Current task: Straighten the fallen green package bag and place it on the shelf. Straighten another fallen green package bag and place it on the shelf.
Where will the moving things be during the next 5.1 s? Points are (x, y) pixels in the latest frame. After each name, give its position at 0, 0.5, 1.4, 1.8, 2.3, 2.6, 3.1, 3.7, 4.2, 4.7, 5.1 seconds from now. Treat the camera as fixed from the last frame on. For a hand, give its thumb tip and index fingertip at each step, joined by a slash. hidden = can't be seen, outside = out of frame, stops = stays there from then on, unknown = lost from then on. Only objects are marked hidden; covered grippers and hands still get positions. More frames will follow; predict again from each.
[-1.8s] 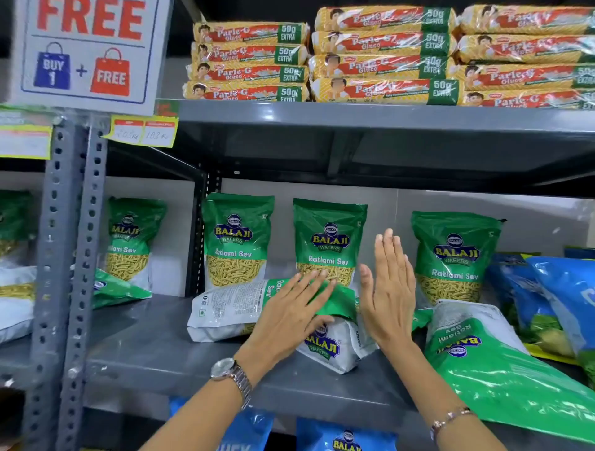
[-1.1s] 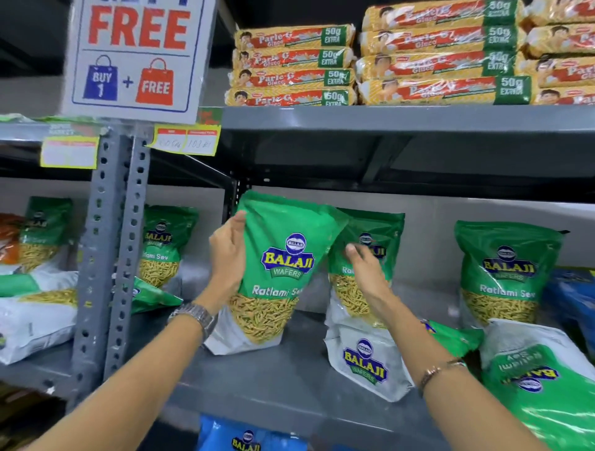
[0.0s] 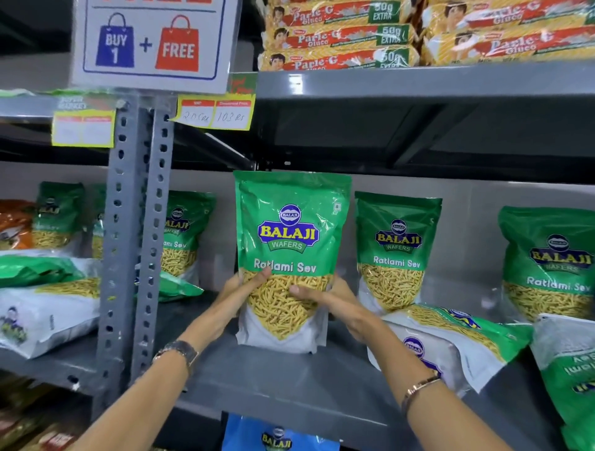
green Balaji Ratlami Sev bag: (448, 342) (448, 342) (448, 342) (435, 347) (455, 327) (450, 289) (443, 281) (439, 281) (443, 282) (446, 287) (450, 289)
left hand: (274, 274)/(273, 274) (262, 279)/(268, 277) (400, 254)/(372, 221) (422, 301)/(390, 314) (434, 322)/(413, 316) (433, 332)/(388, 284) (412, 260)/(379, 249) (378, 181)/(383, 188) (443, 325)/(425, 305) (451, 340)/(409, 316) (457, 345)/(407, 312)
right hand: (289, 296)/(295, 272) (281, 302)/(299, 274) (424, 284)/(458, 276) (453, 325)/(487, 336) (469, 323)/(517, 310) (473, 312)/(517, 266) (486, 306)/(481, 276) (494, 278)/(492, 278) (464, 346)/(459, 316) (472, 362)/(468, 331) (478, 369)/(477, 333)

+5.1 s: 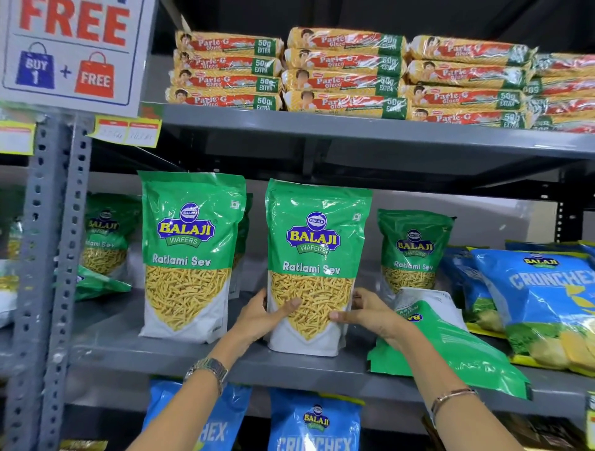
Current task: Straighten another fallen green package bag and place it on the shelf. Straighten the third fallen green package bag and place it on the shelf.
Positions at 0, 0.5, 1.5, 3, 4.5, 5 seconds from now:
green Balaji Ratlami Sev bag: (442, 342) (438, 343) (429, 277) (431, 278) (450, 280) (450, 280)
left hand: (303, 301)/(287, 286) (411, 392)/(410, 325) (403, 222)/(378, 216) (436, 336)/(402, 292) (310, 278)/(296, 263) (310, 313)/(291, 294)
right hand: (328, 321)/(337, 299) (444, 328)/(451, 303) (459, 202)/(460, 199) (451, 283)/(445, 283) (358, 286)/(384, 260) (315, 321)/(330, 296)

